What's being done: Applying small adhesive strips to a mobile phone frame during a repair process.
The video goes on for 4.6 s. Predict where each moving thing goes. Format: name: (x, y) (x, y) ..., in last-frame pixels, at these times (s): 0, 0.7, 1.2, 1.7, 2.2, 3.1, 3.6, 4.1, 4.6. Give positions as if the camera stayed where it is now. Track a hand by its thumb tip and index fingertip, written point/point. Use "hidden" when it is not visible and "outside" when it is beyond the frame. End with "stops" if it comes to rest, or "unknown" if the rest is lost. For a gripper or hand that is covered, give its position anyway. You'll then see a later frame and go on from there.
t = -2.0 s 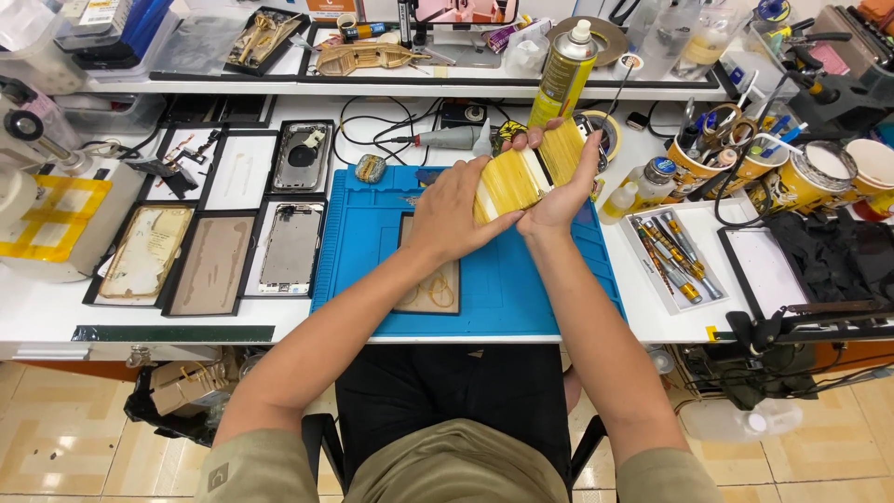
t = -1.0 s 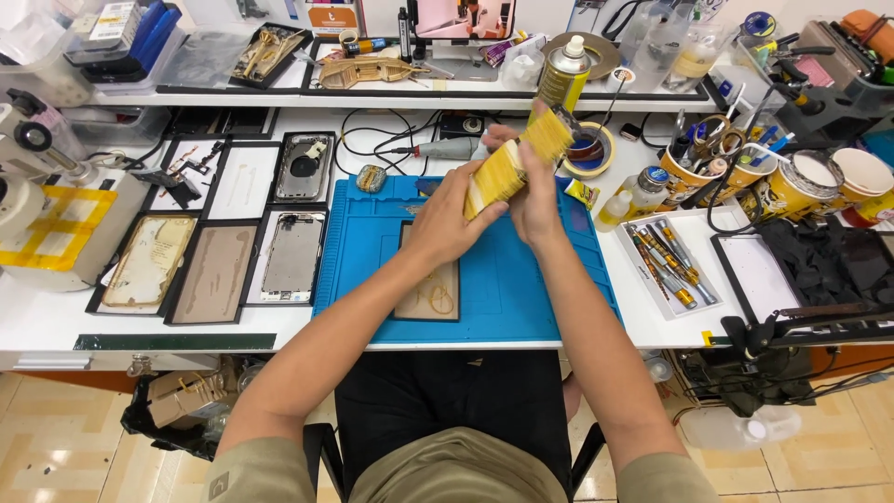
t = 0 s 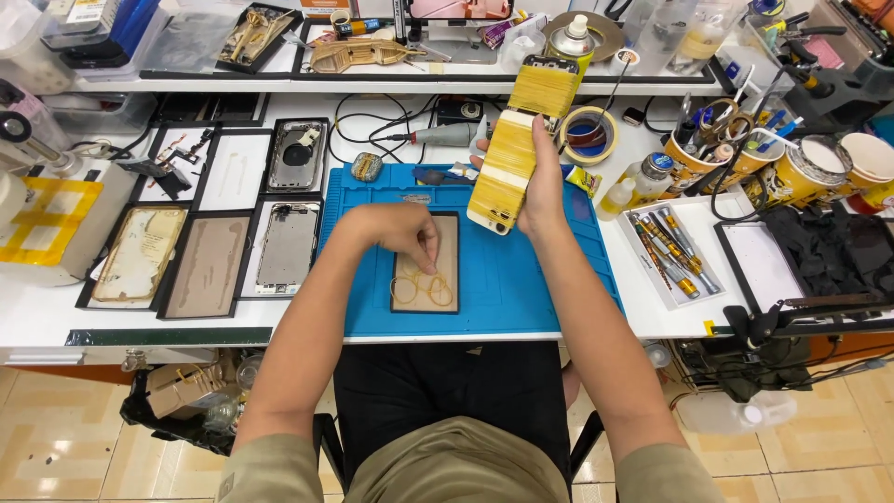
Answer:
phone wrapped in yellow rubber bands: (521, 144) (490, 169) (482, 187) (468, 217) (464, 228) (493, 182) (464, 183) stops
left hand: (434, 278)/(429, 264) (430, 268)/(432, 263) (429, 220)/(440, 210) (418, 134)/(421, 125) (441, 149)/(444, 144) (444, 257)/(446, 253) (459, 161)/(456, 140) (426, 123)/(409, 108) (428, 124)/(426, 121)
right hand: (537, 118)/(497, 120) (500, 129)/(500, 120) (483, 142)/(481, 140) (452, 181)/(446, 151) (443, 191)/(435, 166) (503, 135)/(494, 136) (464, 164)/(471, 136) (454, 203)/(441, 167) (450, 206)/(439, 179)

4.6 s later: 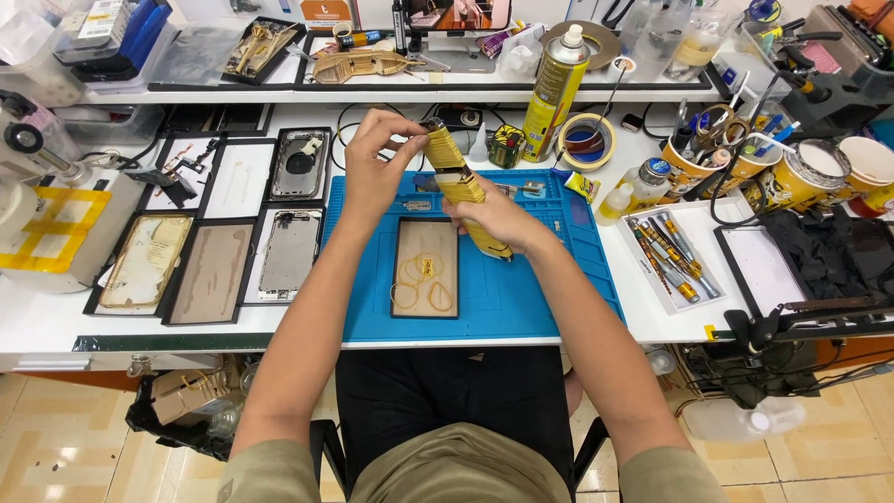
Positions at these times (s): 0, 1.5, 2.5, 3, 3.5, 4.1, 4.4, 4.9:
left hand: (425, 133)/(423, 129) (370, 110)/(381, 111) (437, 188)/(430, 178) (422, 140)/(419, 137) (427, 146)/(424, 140) (421, 147)/(418, 144) stops
right hand: (449, 213)/(437, 186) (445, 203)/(447, 169) (448, 182)/(446, 182) (441, 200)/(437, 189) stops

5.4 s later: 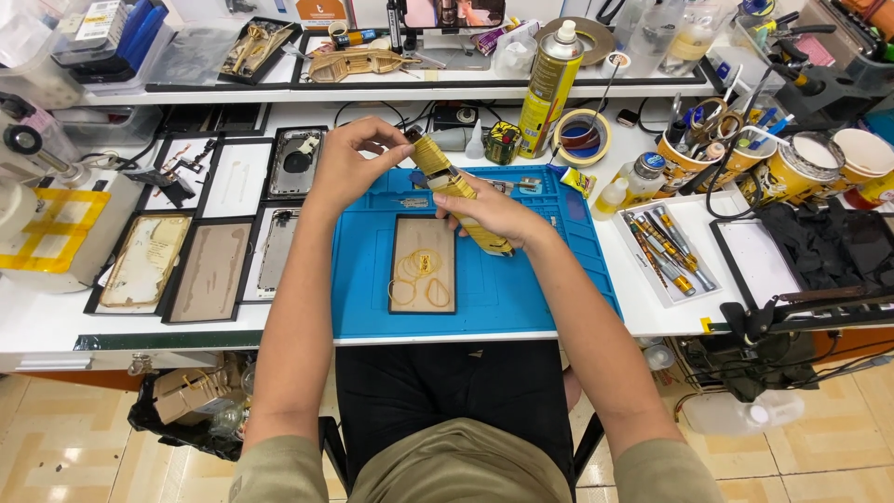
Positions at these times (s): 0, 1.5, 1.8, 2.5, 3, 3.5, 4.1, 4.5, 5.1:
phone wrapped in yellow rubber bands: (457, 191) (462, 190) (460, 190) (456, 189) (458, 185) (458, 187) (457, 187) (462, 191) (473, 181)
left hand: (412, 148)/(409, 143) (418, 143)/(416, 140) (415, 139)/(412, 137) (413, 147)/(405, 147) (400, 134)/(398, 126) (412, 141)/(412, 139) (407, 140)/(409, 142) (428, 155)/(434, 152) (425, 199)/(428, 205)
right hand: (434, 199)/(429, 185) (438, 195)/(432, 189) (436, 192)/(432, 189) (433, 194)/(429, 192) (436, 184)/(434, 189) (435, 185)/(433, 186) (435, 186)/(431, 187) (436, 187)/(432, 180) (450, 168)/(452, 171)

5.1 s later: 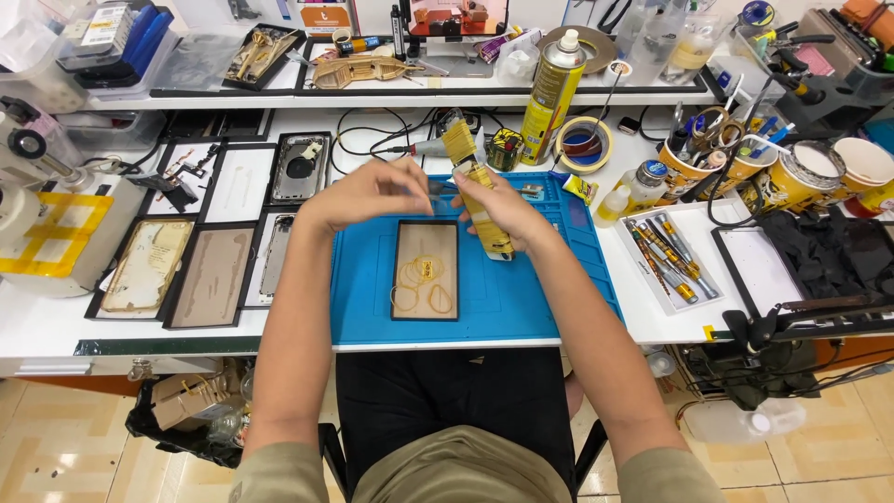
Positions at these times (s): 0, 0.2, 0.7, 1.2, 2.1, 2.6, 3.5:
phone wrapped in yellow rubber bands: (476, 187) (475, 188) (464, 192) (462, 192) (463, 191) (454, 203) (481, 186)
left hand: (430, 205)/(432, 211) (434, 252)/(433, 254) (433, 165)/(426, 150) (419, 144)/(418, 138) (413, 141)/(415, 139) (367, 107)/(375, 106) (432, 195)/(432, 200)
right hand: (454, 174)/(455, 177) (450, 174)/(453, 178) (441, 190)/(443, 180) (441, 196)/(437, 184) (441, 194)/(437, 183) (432, 212)/(429, 193) (452, 168)/(463, 169)

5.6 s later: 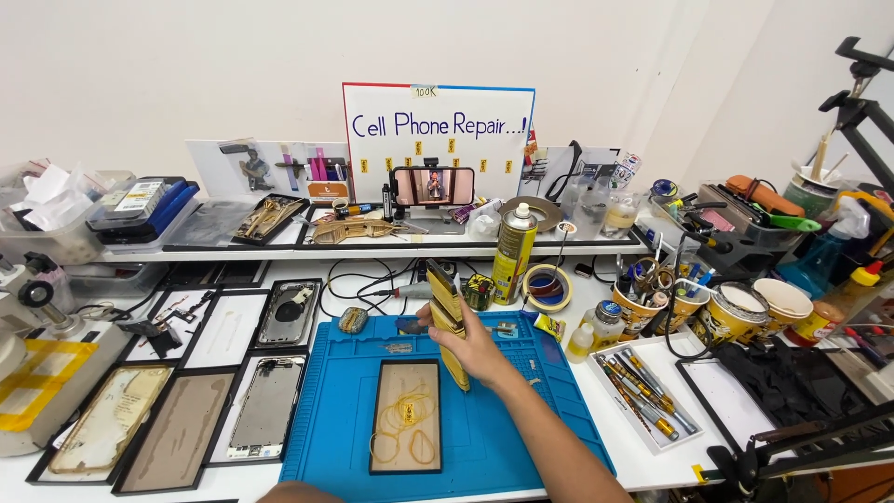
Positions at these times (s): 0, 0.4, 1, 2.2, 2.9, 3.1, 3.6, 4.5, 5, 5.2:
phone wrapped in yellow rubber bands: (448, 324) (454, 306) (458, 341) (457, 347) (465, 337) (464, 339) (456, 347) (449, 350) (463, 335) (461, 337)
right hand: (427, 332)/(427, 308) (438, 314)/(451, 286) (456, 295)/(427, 317) (441, 300)/(424, 345) (460, 291)/(443, 318) (456, 292)/(441, 320) (442, 297)/(431, 324) (439, 314)/(417, 335) (463, 292)/(441, 314) (459, 295)/(436, 317)

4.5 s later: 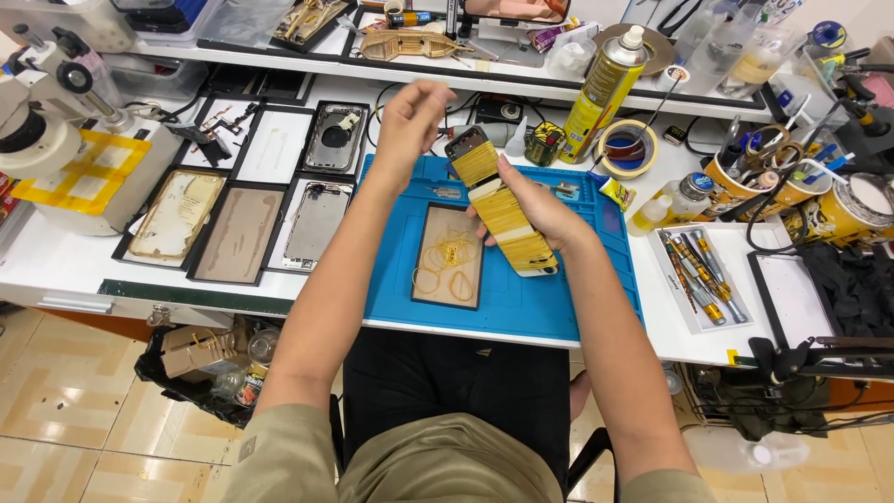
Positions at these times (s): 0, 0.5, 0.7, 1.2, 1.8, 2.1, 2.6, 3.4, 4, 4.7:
phone wrapped in yellow rubber bands: (500, 203) (518, 189) (515, 190) (513, 185) (514, 184) (511, 187) (508, 193) (512, 194) (521, 189) (511, 193)
left hand: (444, 89)/(453, 99) (461, 224)/(461, 226) (462, 204)/(458, 206) (435, 281)/(427, 238) (446, 278)/(440, 265) (464, 225)/(444, 233) (480, 133)/(476, 131) (483, 124)/(480, 132) (456, 206)/(458, 208) (483, 148)/(476, 138)
right hand: (498, 159)/(466, 181) (530, 135)/(496, 162) (525, 139)/(490, 164) (524, 139)/(489, 164) (525, 139)/(494, 159) (518, 141)/(486, 161) (505, 137)/(482, 161) (506, 141)/(480, 167) (528, 133)/(500, 165) (505, 135)/(492, 160)

